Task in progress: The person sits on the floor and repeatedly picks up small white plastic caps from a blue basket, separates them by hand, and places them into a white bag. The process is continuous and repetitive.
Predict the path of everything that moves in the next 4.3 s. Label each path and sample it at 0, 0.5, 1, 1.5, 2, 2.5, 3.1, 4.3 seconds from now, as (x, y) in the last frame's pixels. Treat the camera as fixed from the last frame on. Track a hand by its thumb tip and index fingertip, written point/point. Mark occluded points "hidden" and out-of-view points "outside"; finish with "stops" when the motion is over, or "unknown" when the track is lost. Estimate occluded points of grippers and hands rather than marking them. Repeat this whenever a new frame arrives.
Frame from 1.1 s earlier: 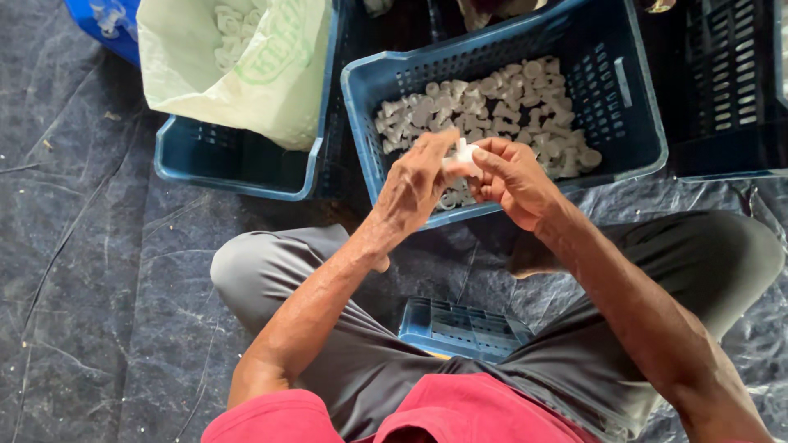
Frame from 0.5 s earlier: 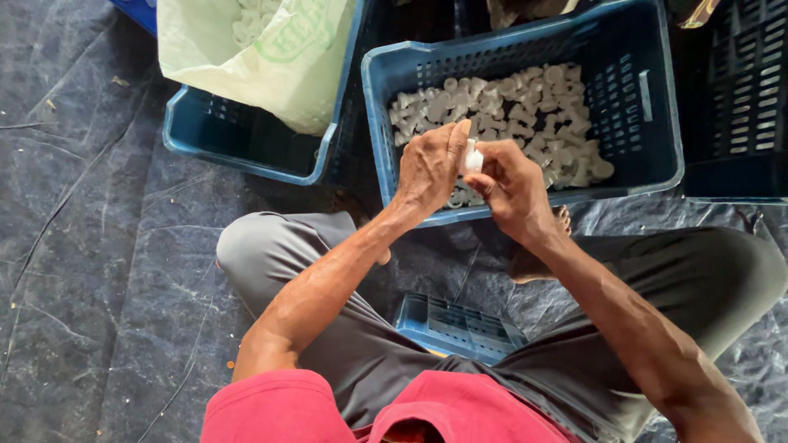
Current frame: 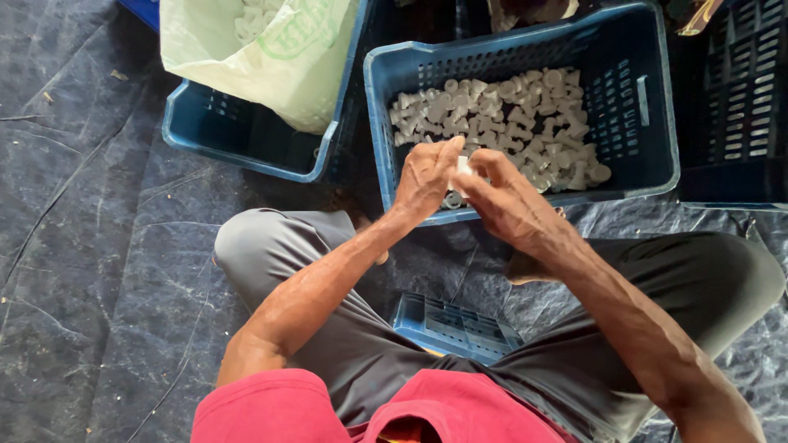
small white plastic cap: (462, 167) (452, 153) (476, 164) hidden hidden hidden hidden hidden
left hand: (462, 139)/(458, 165) (452, 122)/(436, 142) (475, 152)/(460, 154) (436, 123)/(431, 110) (380, 86)/(384, 82) (420, 115)/(419, 115) (487, 165)/(476, 154) (478, 183)/(465, 165)
right hand: (467, 201)/(456, 179) (544, 200)/(498, 191) (471, 171)/(460, 160) (774, 121)/(743, 137) (487, 161)/(494, 139) (498, 162)/(501, 147) (520, 148)/(509, 137) (487, 160)/(476, 157)

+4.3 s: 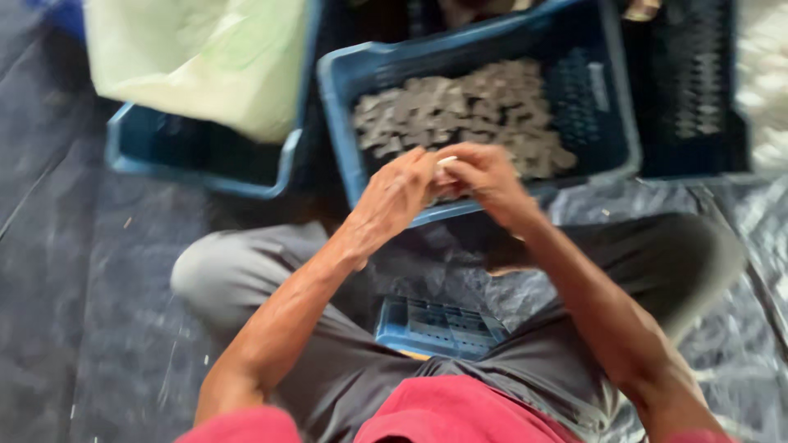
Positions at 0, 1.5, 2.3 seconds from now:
left hand: (444, 183)/(429, 165) (370, 113)/(361, 102) (426, 125)/(419, 147)
right hand: (451, 158)/(440, 156) (455, 162)/(463, 156) (442, 180)/(445, 156)

